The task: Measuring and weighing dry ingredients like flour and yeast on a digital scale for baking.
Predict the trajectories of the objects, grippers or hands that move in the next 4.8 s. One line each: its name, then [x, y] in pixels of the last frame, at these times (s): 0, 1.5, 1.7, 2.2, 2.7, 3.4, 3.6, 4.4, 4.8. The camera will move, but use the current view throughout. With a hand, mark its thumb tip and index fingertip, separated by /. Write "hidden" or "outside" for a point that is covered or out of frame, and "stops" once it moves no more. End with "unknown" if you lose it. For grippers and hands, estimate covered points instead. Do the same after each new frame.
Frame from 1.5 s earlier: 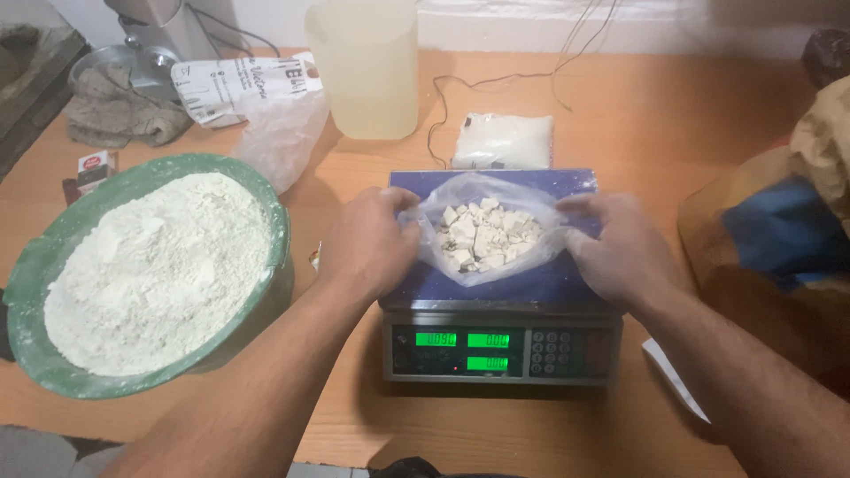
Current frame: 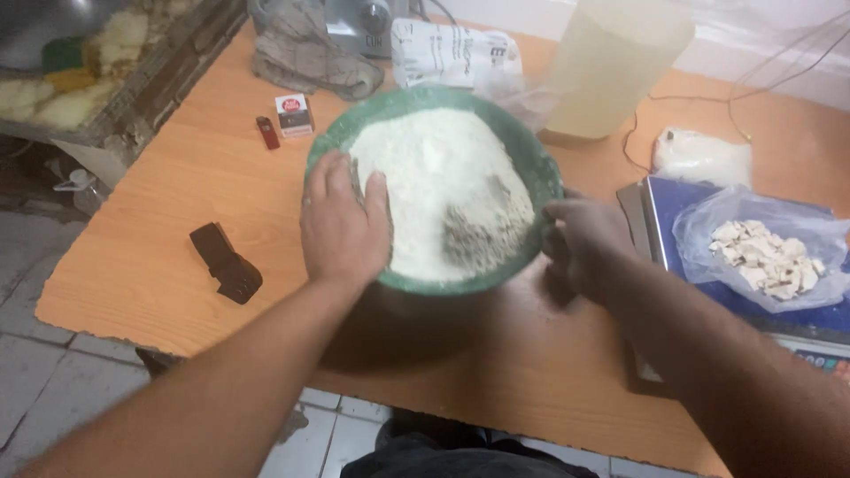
green bowl of flour: [433, 190] [452, 192] stops
plastic bag with crumbled yeast: [766, 255] [757, 277] [764, 271] [764, 269] [513, 310] [411, 338] [410, 336] [415, 339] [405, 333]
left hand: [380, 180]/[350, 167] [700, 273]/[694, 255] [712, 265]/[704, 247] [701, 267]/[710, 258] [451, 332]/[451, 315] [352, 353]/[359, 335] [346, 359]/[357, 331] [376, 360]/[394, 329] [430, 353]/[427, 337]
right hand: [549, 208]/[559, 190] [816, 292]/[810, 295] [825, 280]/[815, 281] [839, 286]/[827, 279] [595, 325]/[582, 308] [474, 362]/[470, 348] [478, 365]/[472, 349] [490, 379]/[490, 362] [524, 355]/[520, 341]

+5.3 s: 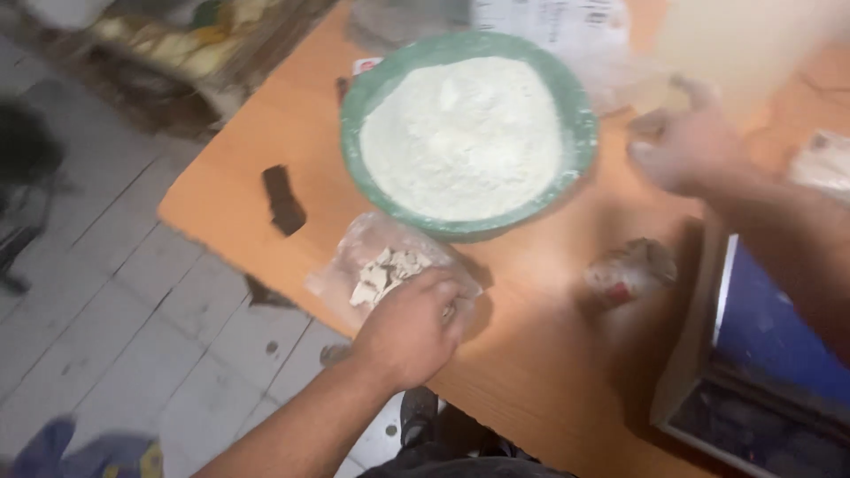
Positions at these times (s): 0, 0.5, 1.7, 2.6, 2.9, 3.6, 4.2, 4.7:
plastic bag with crumbled yeast: [389, 276] [338, 292] stops
clear plastic bag for white powder: [618, 80] [626, 102] outside outside outside outside outside outside
left hand: [459, 310]/[459, 298] [512, 319]/[513, 294] [836, 305]/[789, 219] outside outside outside outside [799, 258]/[761, 263]
right hand: [637, 144]/[641, 136] [628, 147]/[640, 133] outside outside outside outside outside outside

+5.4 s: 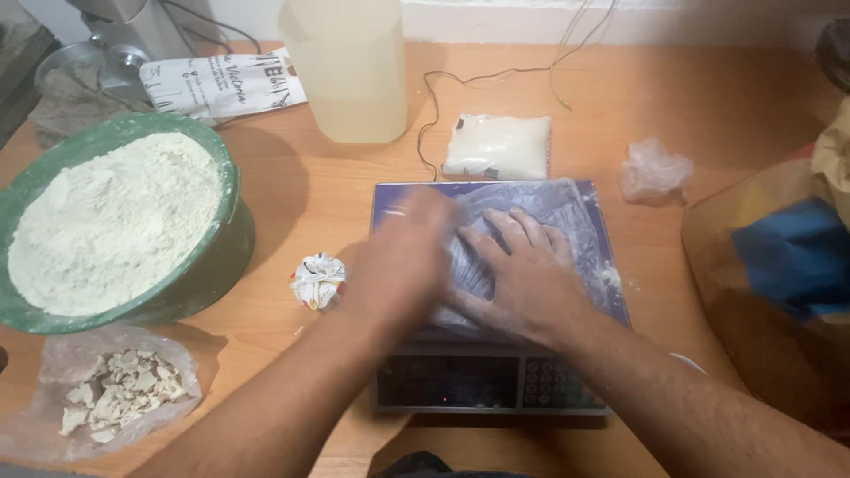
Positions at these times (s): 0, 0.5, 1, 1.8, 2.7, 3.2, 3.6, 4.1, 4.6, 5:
clear plastic bag for white powder: [498, 252] [509, 260] [511, 259] [517, 268] [488, 291] stops
white plastic scoop: [688, 362] [688, 362] [688, 362] [687, 389] [631, 264] [543, 256] [522, 258] stops
left hand: [427, 249]/[438, 219] [445, 286]/[451, 231] [452, 299]/[449, 248] [461, 299]/[467, 258] [492, 403]/[504, 379] [336, 347]/[344, 325] [329, 353]/[336, 335] [357, 338]/[364, 316] [375, 319]/[381, 296] [373, 318]/[379, 295]
right hand: [455, 290]/[469, 236] [510, 271]/[542, 213] [653, 345]/[671, 300] [669, 422]/[724, 376] [617, 306]/[661, 228] [564, 293]/[558, 215] [551, 292]/[537, 231] [557, 301]/[539, 221] [556, 303]/[534, 223] [555, 292]/[534, 215]

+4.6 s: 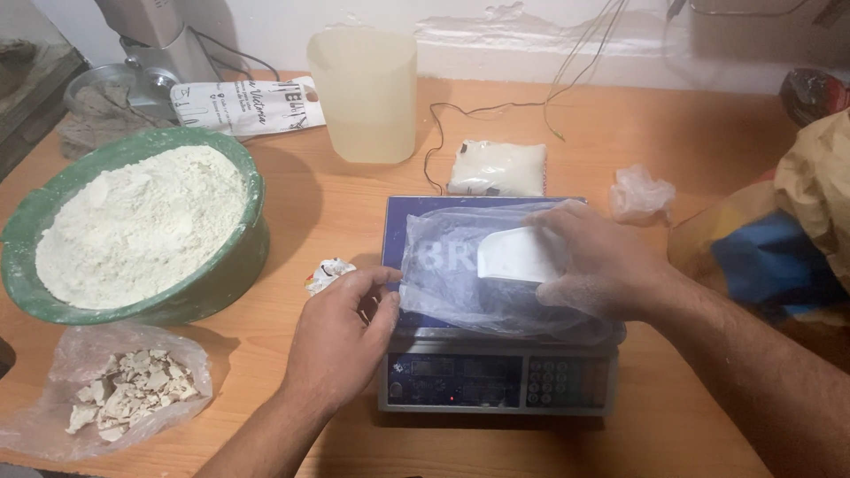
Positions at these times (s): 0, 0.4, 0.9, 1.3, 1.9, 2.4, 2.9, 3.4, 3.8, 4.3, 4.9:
white plastic scoop: [522, 256] [521, 254] [509, 251] [528, 250] [542, 249] [550, 242] [538, 249] [543, 246] [545, 248] [540, 242] [543, 225]
right hand: [551, 295]/[531, 224] [550, 285]/[531, 217] [541, 282]/[517, 215] [559, 283]/[535, 225] [572, 290]/[553, 216] [578, 279]/[562, 215] [569, 283]/[550, 213] [566, 280]/[550, 209] [568, 275]/[557, 208] [560, 275]/[556, 208] [559, 267]/[567, 189]

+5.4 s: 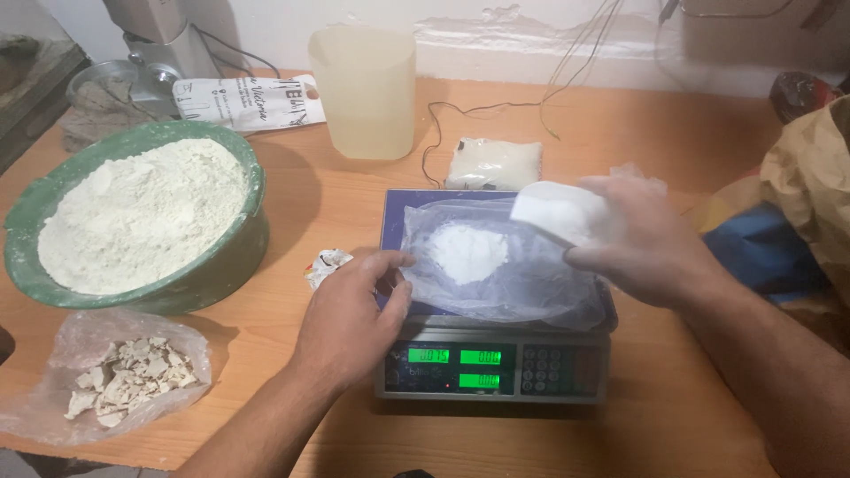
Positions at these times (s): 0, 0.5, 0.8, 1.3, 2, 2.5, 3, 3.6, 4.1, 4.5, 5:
clear plastic bag for white powder: [498, 262] [498, 262] [498, 262] [496, 255] [500, 216] [497, 227] [317, 283] [275, 333] [288, 346] [264, 337] [264, 337]
white plastic scoop: [562, 215] [646, 322] [635, 342] [650, 358] stops
left hand: [399, 289]/[404, 268] [401, 288]/[407, 263] [388, 307]/[400, 262] [411, 276]/[414, 270] [430, 220]/[435, 213] [427, 226]/[432, 221] [233, 298]/[243, 287] [222, 307]/[228, 295] [259, 304]/[257, 271] [367, 263]/[367, 247] [382, 258]/[377, 269]
right hand: [574, 259]/[584, 186] [633, 356]/[676, 316] [608, 358]/[660, 335] [569, 310]/[563, 290] [567, 220]/[563, 206] [568, 223]/[562, 210] [388, 262]/[377, 249] [300, 378]/[301, 369] [329, 347]/[324, 334] [450, 295]/[445, 282] [569, 306]/[590, 273]

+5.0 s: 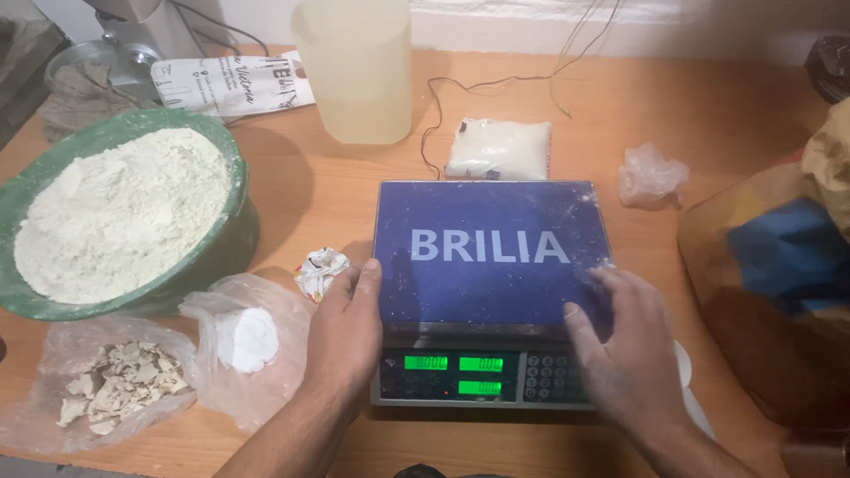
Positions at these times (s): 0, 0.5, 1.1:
left hand: [365, 270]/[363, 278] [417, 307]/[392, 259] [449, 307]/[423, 265]
right hand: [573, 313]/[597, 276] [555, 327]/[578, 286] [552, 326]/[564, 306]

